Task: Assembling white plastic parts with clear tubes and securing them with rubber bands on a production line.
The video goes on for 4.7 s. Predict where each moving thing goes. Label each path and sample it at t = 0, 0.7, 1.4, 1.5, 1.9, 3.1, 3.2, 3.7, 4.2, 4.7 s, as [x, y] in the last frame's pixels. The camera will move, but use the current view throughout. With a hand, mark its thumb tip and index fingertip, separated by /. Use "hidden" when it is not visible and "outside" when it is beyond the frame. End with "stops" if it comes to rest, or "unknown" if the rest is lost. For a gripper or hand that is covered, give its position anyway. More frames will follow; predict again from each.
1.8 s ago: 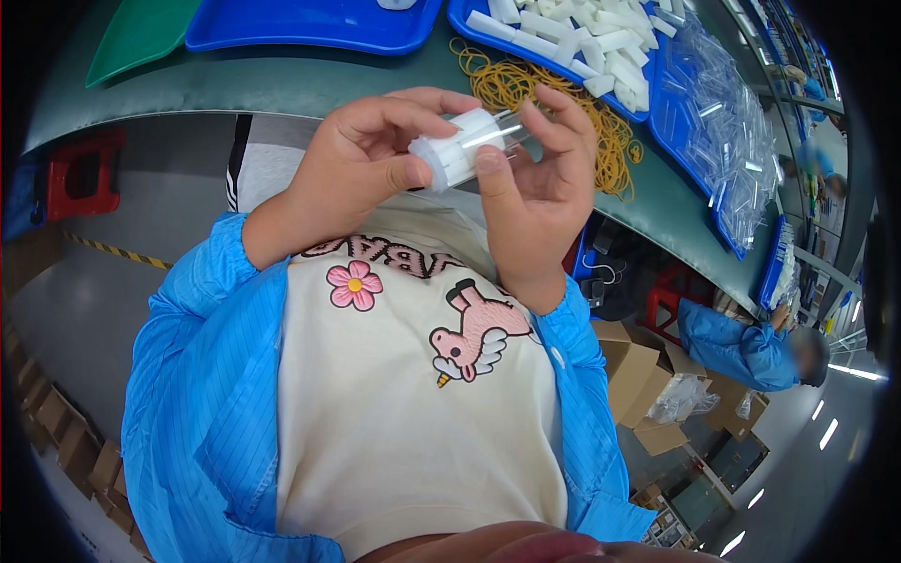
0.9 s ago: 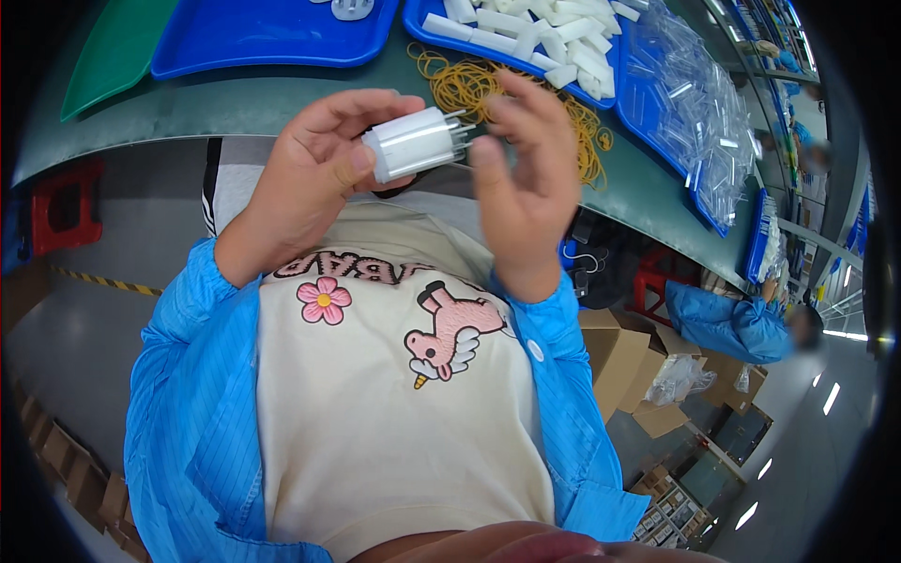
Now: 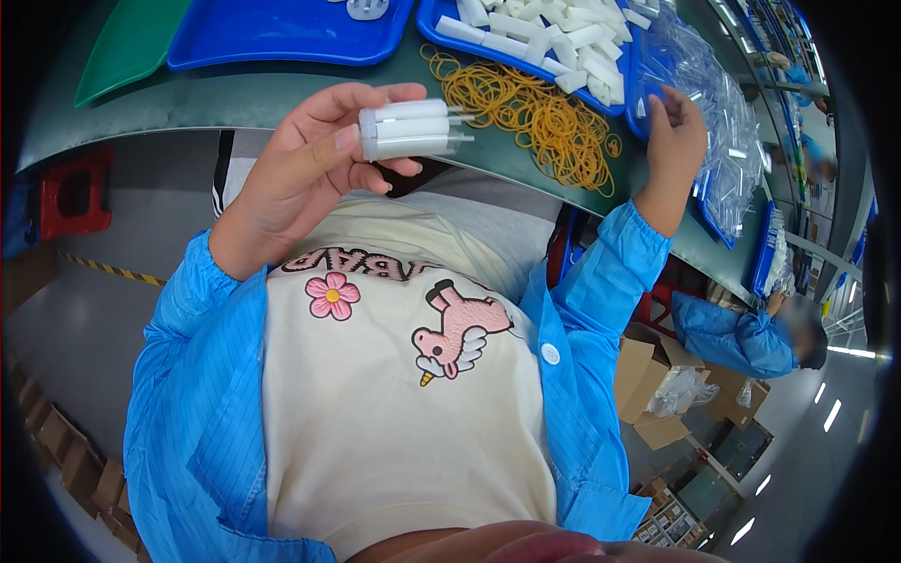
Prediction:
pronged holder filled with white inserts: [408, 129] [413, 124] [408, 146] [408, 145] [404, 147] [402, 170] [402, 167] [424, 155] [413, 157] [378, 106]
clear plastic tube: [653, 108] [534, 132] [496, 156] [490, 155] [480, 160] [464, 173] [465, 172] [483, 143] [430, 158] hidden
left hand: [351, 127]/[387, 102] [371, 150]/[400, 97] [376, 164]/[401, 118] [376, 164]/[401, 118] [364, 152]/[387, 125] [372, 173]/[401, 161] [373, 169]/[402, 155] [395, 198]/[423, 139] [389, 203]/[406, 147] [351, 126]/[359, 47]
right hand: [651, 98]/[664, 90] [546, 154]/[553, 131] [507, 174]/[519, 140] [500, 176]/[514, 142] [489, 183]/[502, 149] [472, 192]/[478, 160] [471, 191]/[479, 159] [474, 164]/[508, 130] [405, 187]/[455, 145] [675, 129]/[685, 118]

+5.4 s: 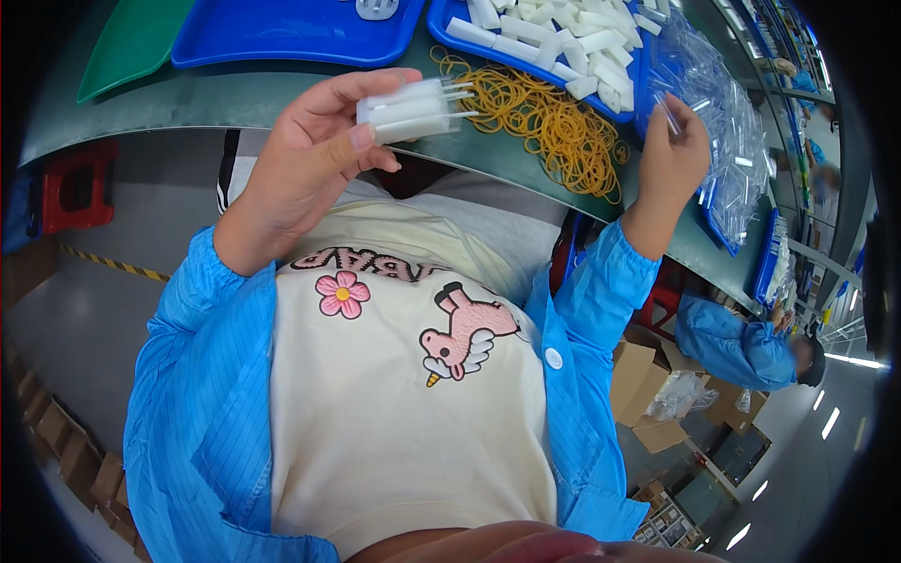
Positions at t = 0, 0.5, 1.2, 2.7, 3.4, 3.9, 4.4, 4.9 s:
pronged holder filled with white inserts: [408, 111] [433, 149] [439, 155] [430, 162] [419, 175] [419, 190] [421, 187] [292, 91]
clear plastic tube: [667, 115] [543, 155] [511, 165] [485, 153] [463, 153] [433, 181] [432, 180] hidden
left hand: [374, 131]/[398, 76] [407, 173]/[427, 113] [413, 199]/[432, 139] [403, 190]/[442, 143] [403, 256]/[444, 154] [411, 264]/[445, 182] [416, 267]/[451, 175] [296, 108]/[318, 29]
right hand: [657, 108]/[665, 102] [561, 165]/[568, 143] [524, 163]/[525, 157] [515, 154]/[518, 137] [465, 172]/[497, 137] [443, 192]/[472, 161] [440, 196]/[470, 164] [543, 124]/[553, 93]

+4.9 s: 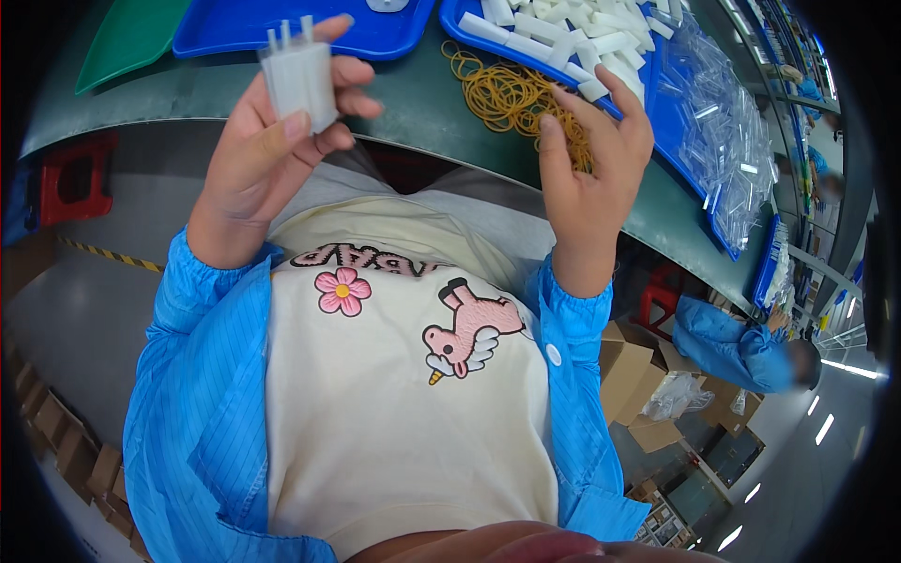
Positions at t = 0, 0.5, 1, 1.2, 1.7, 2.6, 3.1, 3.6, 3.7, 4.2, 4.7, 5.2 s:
pronged holder filled with white inserts: [298, 84] [380, 123] [400, 141] [408, 153] [408, 228] [398, 136] [430, 165] [447, 191] [435, 184] [266, 9] outside hidden
yellow rubber band: hidden hidden [577, 128] [525, 138] [529, 172] [434, 183] [453, 166] [432, 181] [429, 181] [259, 13] outside hidden
left hand: [303, 103]/[325, 21] [399, 168]/[410, 70] [431, 199]/[438, 94] [442, 222]/[463, 105] [402, 296]/[463, 222] [423, 206]/[442, 145] [432, 195]/[454, 112] [430, 200]/[463, 125] [430, 198]/[461, 125] [291, 13]/outside outside unknown
right hand: [553, 125]/[566, 95] [516, 109]/[528, 96] [583, 97]/[581, 100] [583, 122]/[562, 122] [640, 108]/[626, 141] [511, 265]/[512, 266] [452, 210]/[464, 108] [432, 202]/[446, 155] [438, 207]/[457, 163] [655, 175]/[661, 171] [638, 167]/[645, 163] [632, 165]/[637, 162]

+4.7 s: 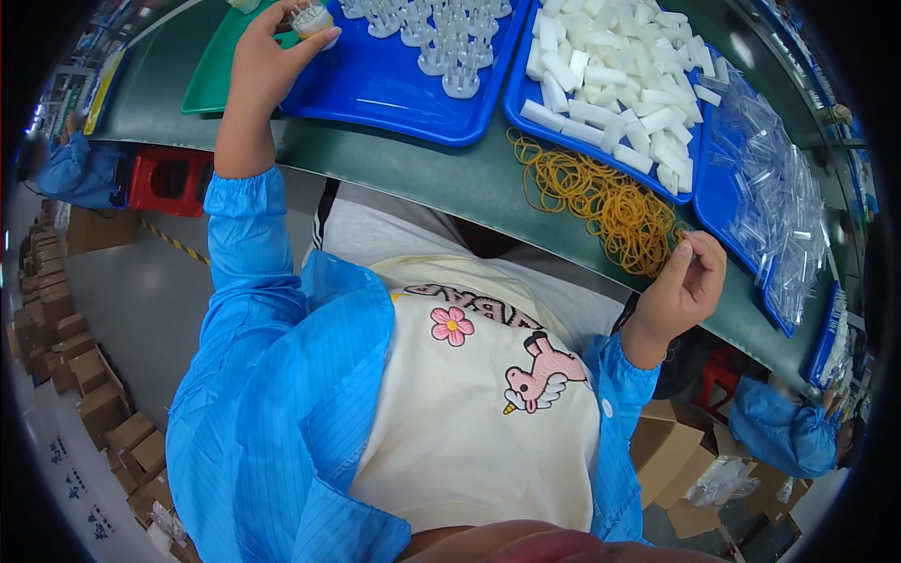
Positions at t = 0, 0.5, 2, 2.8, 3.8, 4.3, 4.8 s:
clear pronged holder: hidden hidden outside [600, 45] [605, 49] [599, 48] [601, 62]
white plastic insert: hidden hidden [689, 97] [664, 77] [629, 61] [621, 66] [620, 77]
left hand: [331, 27]/[312, 3] outside outside [579, 60]/[608, 30] [581, 73]/[594, 51] [583, 72]/[604, 30] [575, 81]/[609, 41]
right hand: [685, 244]/[692, 240] [680, 242]/[684, 239] [688, 106]/[689, 89] [668, 103]/[676, 83] [632, 125]/[640, 105] [649, 120]/[646, 105] [700, 103]/[707, 83]

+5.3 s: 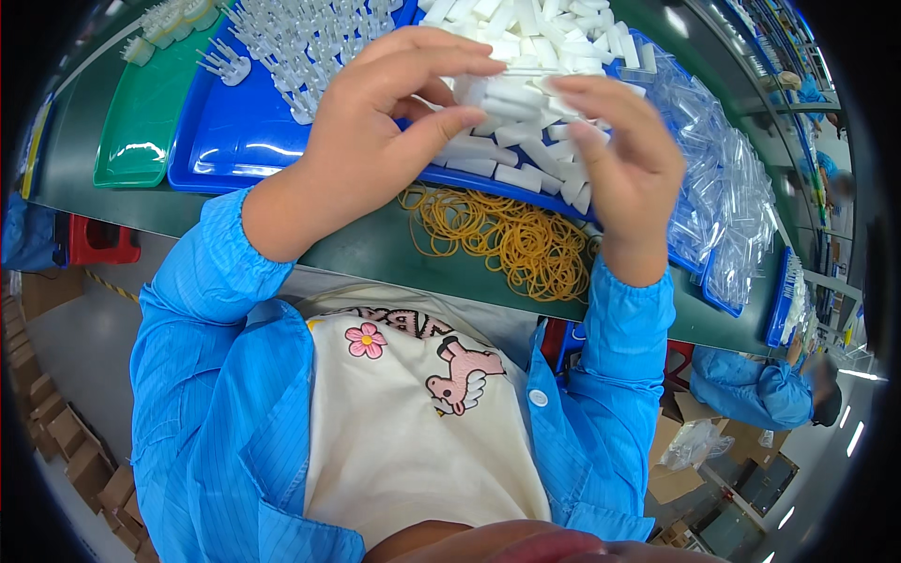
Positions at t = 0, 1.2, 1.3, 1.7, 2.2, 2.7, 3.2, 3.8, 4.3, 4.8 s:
clear pronged holder: [489, 94] [483, 72] [478, 72] [488, 90] [500, 124] [482, 77] [491, 89] [498, 104] [495, 88] [491, 85]
white plastic insert: hidden [583, 99] [588, 78] [586, 90] [520, 126] hidden hidden hidden hidden hidden
white plastic insert: hidden hidden hidden hidden [521, 173] [516, 176] [598, 95] [556, 102] [518, 83] hidden
left hand: [461, 117]/[496, 72] [467, 98]/[486, 51] [463, 97]/[482, 47] [459, 114]/[489, 63] [472, 140]/[507, 101] [464, 99]/[479, 78] [469, 113]/[486, 66] [471, 130]/[500, 81] [468, 110]/[492, 61] [470, 108]/[487, 60]
right hand: [557, 126]/[562, 110] [596, 112]/[600, 80] [603, 103]/[605, 81] [603, 112]/[613, 88] [532, 150]/[532, 117] [520, 196]/[512, 166] [602, 112]/[610, 100] [569, 127]/[574, 92] [567, 132]/[570, 109] [574, 126]/[572, 95]

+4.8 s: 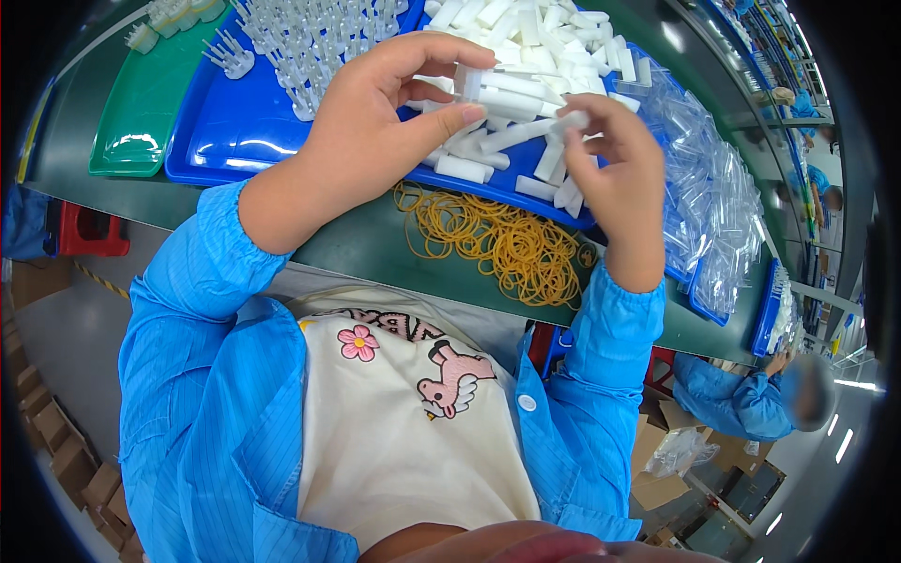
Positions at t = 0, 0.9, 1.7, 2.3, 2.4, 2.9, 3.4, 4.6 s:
clear pronged holder: [493, 91] [494, 103] [504, 122] [516, 140] [510, 120] [509, 110] [511, 113] [501, 103]
white plastic insert: [570, 124] [578, 104] [561, 112] [535, 137] hidden hidden hidden hidden
left hand: [471, 113]/[491, 67] [468, 127]/[493, 76] [469, 140]/[498, 90] [474, 149]/[523, 116] [471, 138]/[517, 99] [478, 133]/[510, 89] [479, 138]/[512, 93] [472, 124]/[503, 84]
right hand: [570, 135]/[570, 105] [592, 129]/[598, 99] [571, 143]/[580, 108] [550, 155]/[551, 122] [599, 129]/[605, 104] [646, 174]/[672, 138] [628, 161]/[636, 138] [666, 143]/[673, 122]

